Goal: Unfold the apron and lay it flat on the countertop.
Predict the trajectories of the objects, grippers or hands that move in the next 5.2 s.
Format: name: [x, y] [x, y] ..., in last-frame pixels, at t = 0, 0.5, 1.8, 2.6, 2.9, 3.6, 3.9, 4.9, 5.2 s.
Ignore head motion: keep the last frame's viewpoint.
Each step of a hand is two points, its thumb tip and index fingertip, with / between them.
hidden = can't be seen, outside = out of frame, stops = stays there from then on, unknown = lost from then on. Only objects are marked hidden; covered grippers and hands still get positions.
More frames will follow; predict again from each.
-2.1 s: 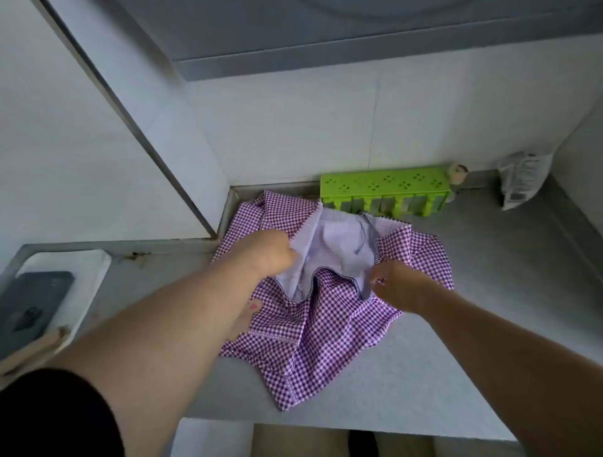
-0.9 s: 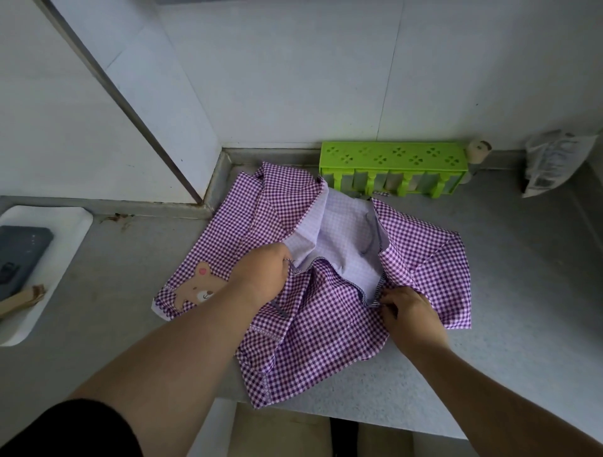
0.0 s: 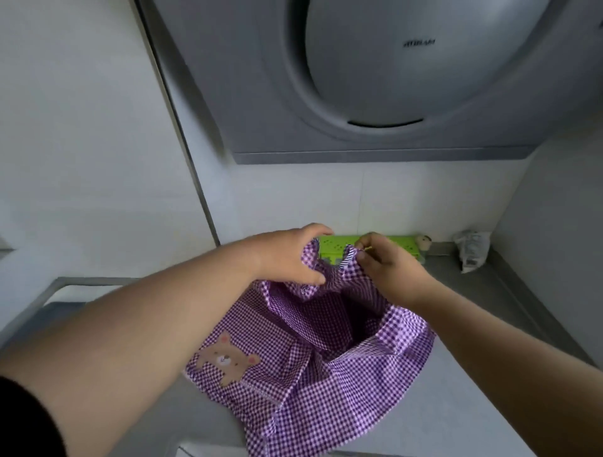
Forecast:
purple checkered apron: [316, 353] [268, 431] [318, 450] outside outside [354, 451] outside [343, 445] outside
left hand: [324, 278]/[331, 233] [251, 265]/[265, 274] [293, 330]/[299, 356] [333, 259]/[372, 317] [379, 300]/[422, 325] [308, 281]/[280, 268] [385, 359]/[373, 344] [306, 306]/[307, 316] [353, 317]/[354, 328]
right hand: [359, 251]/[357, 254] [316, 330]/[314, 321] [447, 204]/[471, 192] [369, 336]/[353, 323] [389, 368]/[339, 346] [430, 295]/[450, 322] [329, 308]/[366, 315] [457, 305]/[463, 318] [387, 377]/[407, 301]

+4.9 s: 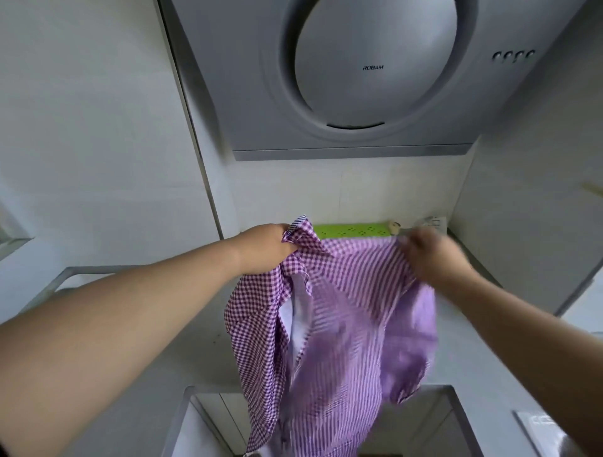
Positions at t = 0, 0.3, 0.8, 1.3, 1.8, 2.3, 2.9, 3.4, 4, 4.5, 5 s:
purple checkered apron: [330, 335] [338, 345] [347, 357] [340, 419] outside outside outside [355, 355] [339, 311] [325, 308] [319, 323]
left hand: [303, 241]/[303, 250] [334, 245]/[335, 252] [301, 294]/[293, 298] [260, 410]/[248, 408] outside outside [270, 335]/[256, 355] [298, 241]/[283, 267] [295, 226]/[284, 247] [294, 220]/[282, 242] [293, 249]/[282, 251]
right hand: [403, 240]/[408, 251] [356, 277]/[369, 236] [388, 283]/[390, 290] [422, 418]/[417, 411] outside outside [412, 340]/[437, 353] [400, 242]/[428, 257] [372, 235]/[398, 245] [363, 235]/[375, 235] [335, 320]/[338, 289]

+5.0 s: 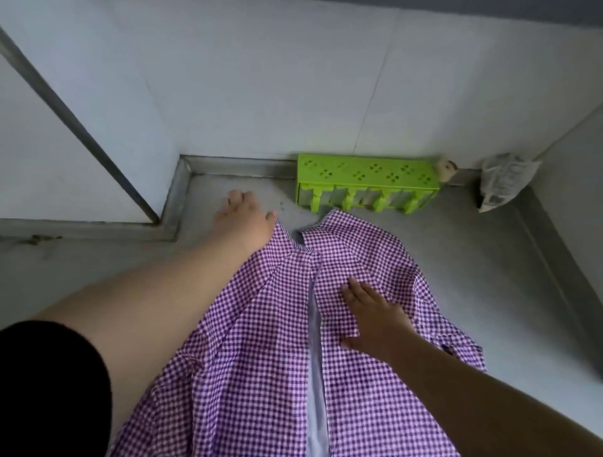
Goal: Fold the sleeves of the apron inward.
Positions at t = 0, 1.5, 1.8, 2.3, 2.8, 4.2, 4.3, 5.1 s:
purple checkered apron: [313, 349] [331, 362] [323, 353] [320, 350] [329, 343] [322, 339] [319, 341] [321, 337]
left hand: [274, 210]/[253, 207] [327, 359]/[338, 292] [324, 360]/[337, 294] [323, 357]/[335, 294] [341, 339]/[355, 279] [188, 285]/[177, 283] [150, 259]/[136, 253] [150, 319]/[154, 300]
right hand: [338, 338]/[344, 280] [461, 313]/[455, 304] [414, 362]/[404, 350] [419, 321]/[407, 316] [477, 320]/[501, 285] [293, 351]/[307, 286] stops

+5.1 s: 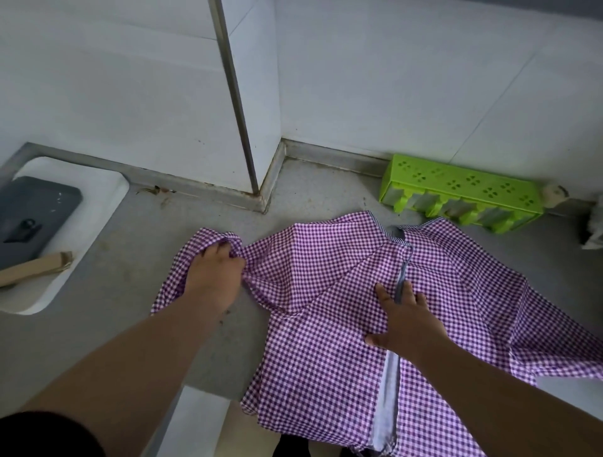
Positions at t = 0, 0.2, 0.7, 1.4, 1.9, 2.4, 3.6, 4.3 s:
purple checkered apron: [391, 330] [390, 329] [390, 328] [394, 325] [391, 332] [390, 330] [395, 338] [394, 343]
left hand: [239, 275]/[242, 260] [260, 276]/[259, 282] [233, 294]/[226, 298] [289, 323]/[294, 294] [299, 339]/[289, 279] [297, 338]/[289, 280] [280, 325]/[274, 321] [283, 352]/[277, 336]
right hand: [360, 334]/[380, 279] [360, 335]/[380, 279] [358, 334]/[380, 278] [363, 329]/[385, 276] [370, 345]/[387, 338] [356, 382]/[357, 384] [386, 366]/[383, 357] [386, 366]/[384, 362]

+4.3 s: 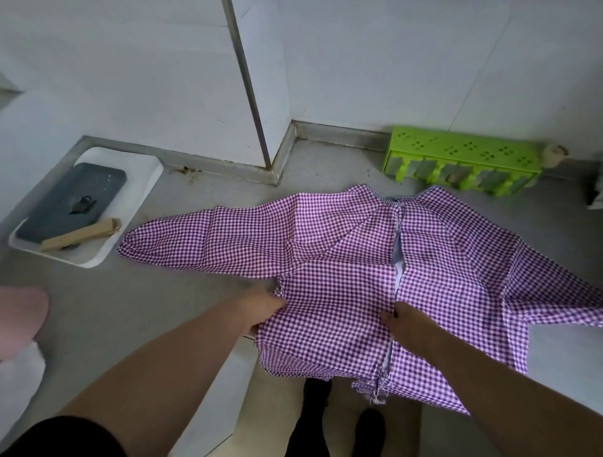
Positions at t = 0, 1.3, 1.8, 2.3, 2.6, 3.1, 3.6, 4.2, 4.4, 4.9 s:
purple checkered apron: [391, 292] [382, 285] [377, 286] [380, 286] [382, 290] [381, 288] [376, 285] [380, 283] stops
left hand: [290, 295]/[287, 285] [316, 336]/[343, 271] [379, 310]/[387, 270] [375, 340]/[386, 273] [371, 341]/[388, 273] [391, 329]/[394, 268] [384, 319]/[428, 263] stops
right hand: [383, 309]/[383, 310] [386, 352]/[377, 350] [391, 353]/[372, 334] [509, 366]/[520, 359] [488, 390]/[494, 396] [528, 334]/[533, 326] [519, 327]/[504, 306] [544, 351]/[569, 336] [567, 361]/[565, 345] outside

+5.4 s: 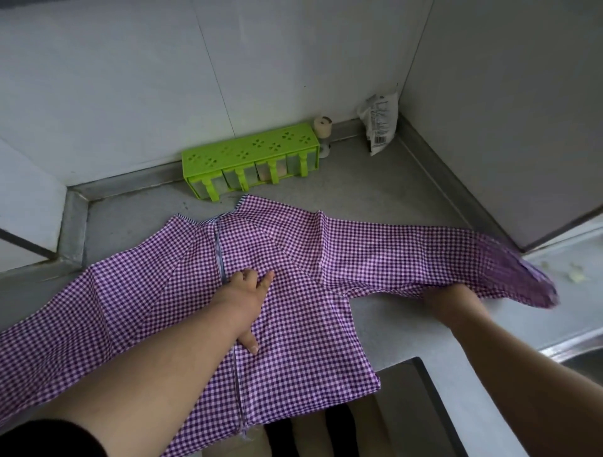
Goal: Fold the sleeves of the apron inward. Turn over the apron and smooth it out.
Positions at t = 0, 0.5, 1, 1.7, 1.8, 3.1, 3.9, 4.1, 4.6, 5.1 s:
purple checkered apron: [234, 316] [233, 316] [239, 311] [237, 312] [237, 311] [230, 311] [239, 296] [240, 299] [236, 318] [210, 328]
left hand: [257, 348]/[270, 265] [259, 330]/[252, 267] [249, 312]/[220, 256] [197, 340]/[180, 278] [198, 340]/[180, 278] [106, 337]/[71, 302] [148, 268]/[123, 247] [148, 270]/[129, 272] [118, 257]/[116, 278] [53, 258]/[76, 281]
right hand: [429, 290]/[438, 292] [345, 285]/[359, 252] [333, 257]/[340, 210] [245, 339]/[244, 333] [254, 335]/[248, 333] [223, 339]/[199, 288] [280, 234]/[280, 202] [275, 236]/[288, 197] [277, 234]/[289, 236] [276, 220]/[275, 223]

